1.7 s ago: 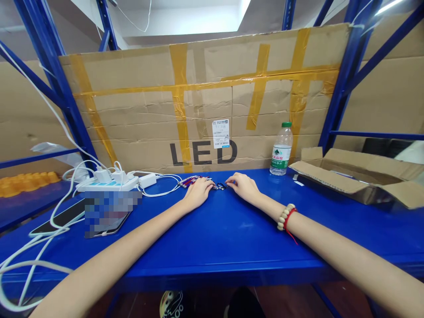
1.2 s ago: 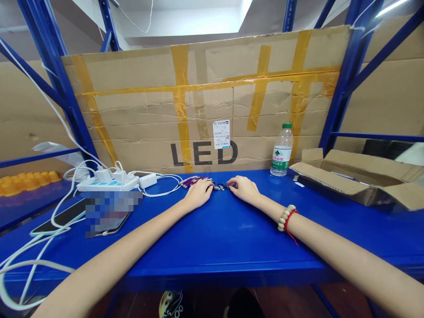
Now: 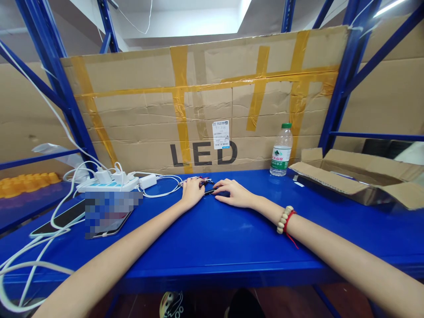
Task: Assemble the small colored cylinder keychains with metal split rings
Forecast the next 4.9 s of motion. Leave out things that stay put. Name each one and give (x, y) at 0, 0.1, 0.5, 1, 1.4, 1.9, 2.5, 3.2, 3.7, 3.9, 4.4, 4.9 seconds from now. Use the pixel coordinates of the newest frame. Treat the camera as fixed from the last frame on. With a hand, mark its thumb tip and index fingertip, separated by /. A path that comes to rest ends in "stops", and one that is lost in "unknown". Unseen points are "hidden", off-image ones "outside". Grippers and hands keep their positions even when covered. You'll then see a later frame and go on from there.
left hand: (203, 185)/(206, 182) (205, 185)/(206, 182) (205, 188)/(205, 187) (205, 179)/(205, 180) (214, 182)/(216, 179) (215, 181)/(215, 178) (214, 182)/(212, 190) (214, 183)/(213, 187) (214, 187)/(215, 190) (214, 187)/(214, 190) (213, 183)/(213, 188) (215, 187)/(216, 183)
right hand: (216, 198)/(212, 196) (216, 197)/(212, 196) (217, 196)/(214, 196) (218, 196)/(215, 195) (218, 188)/(217, 178) (218, 184)/(214, 184) (218, 185)/(213, 179) (219, 186)/(213, 182) (219, 189)/(211, 182) (219, 188)/(211, 180) (219, 188)/(208, 179) (221, 186)/(213, 177)

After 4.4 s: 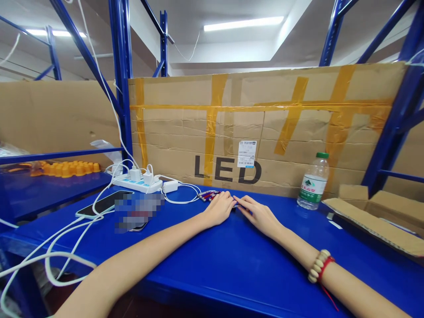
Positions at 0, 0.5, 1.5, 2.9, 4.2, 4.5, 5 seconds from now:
right hand: (241, 208)/(230, 197) (243, 206)/(235, 195) (240, 207)/(235, 204) (238, 210)/(235, 207) (239, 208)/(239, 214) (242, 201)/(236, 201) (245, 198)/(238, 195)

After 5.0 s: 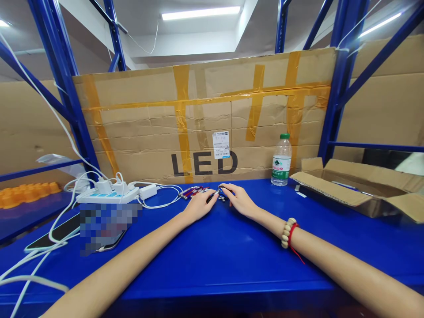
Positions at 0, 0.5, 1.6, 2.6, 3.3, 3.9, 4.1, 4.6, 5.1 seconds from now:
left hand: (218, 195)/(220, 197) (217, 196)/(220, 197) (211, 191)/(208, 195) (220, 197)/(220, 201) (220, 197)/(219, 206) (218, 198)/(217, 199) (218, 197)/(218, 201) (217, 201)/(218, 198) (216, 200)/(217, 196)
right hand: (223, 189)/(216, 187) (222, 189)/(215, 187) (238, 187)/(231, 185) (219, 193)/(217, 193) (220, 194)/(218, 195) (218, 194)/(220, 199) (219, 192)/(220, 195) (224, 189)/(222, 190) (230, 194)/(226, 195)

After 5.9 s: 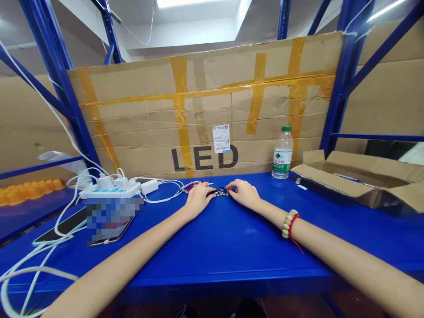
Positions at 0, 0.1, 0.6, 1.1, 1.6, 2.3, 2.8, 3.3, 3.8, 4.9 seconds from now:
silver cylinder keychain: hidden hidden hidden (202, 185) (202, 187) (218, 183) (216, 184) (215, 185) hidden hidden
left hand: (216, 194)/(216, 191) (215, 193)/(215, 191) (215, 193)/(210, 192) (200, 189)/(200, 185) (202, 189)/(199, 190) (215, 184)/(214, 182) (215, 188)/(216, 184) (211, 189)/(215, 186) (215, 191)/(219, 187) (214, 188)/(215, 189)
right hand: (232, 190)/(226, 190) (231, 191)/(226, 190) (232, 191)/(226, 190) (231, 190)/(226, 190) (232, 190)/(226, 190) (223, 186)/(222, 187) (226, 185)/(217, 180) (221, 187)/(215, 180) (222, 184)/(216, 184) (218, 196)/(218, 197)

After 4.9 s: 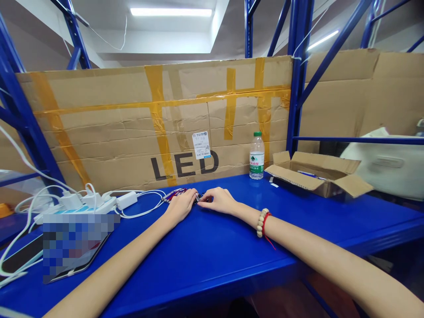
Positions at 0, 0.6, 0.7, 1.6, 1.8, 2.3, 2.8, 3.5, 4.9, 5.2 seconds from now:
right hand: (199, 203)/(200, 203) (203, 196)/(200, 197) (203, 195)/(200, 197) (200, 201)/(197, 196) (200, 203)/(200, 202) (201, 204)/(204, 206) (203, 203)/(207, 207) (201, 196)/(201, 201) (203, 190)/(198, 190) (203, 193)/(202, 195)

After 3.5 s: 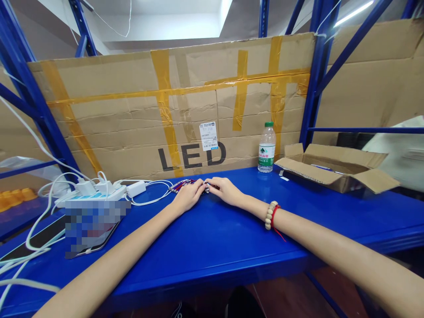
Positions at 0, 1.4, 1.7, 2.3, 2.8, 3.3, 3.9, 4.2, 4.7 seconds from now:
right hand: (207, 187)/(208, 191) (210, 180)/(204, 180) (210, 184)/(208, 186) (210, 183)/(212, 189) (209, 180)/(203, 175) (209, 185)/(206, 184) (209, 190)/(209, 191) stops

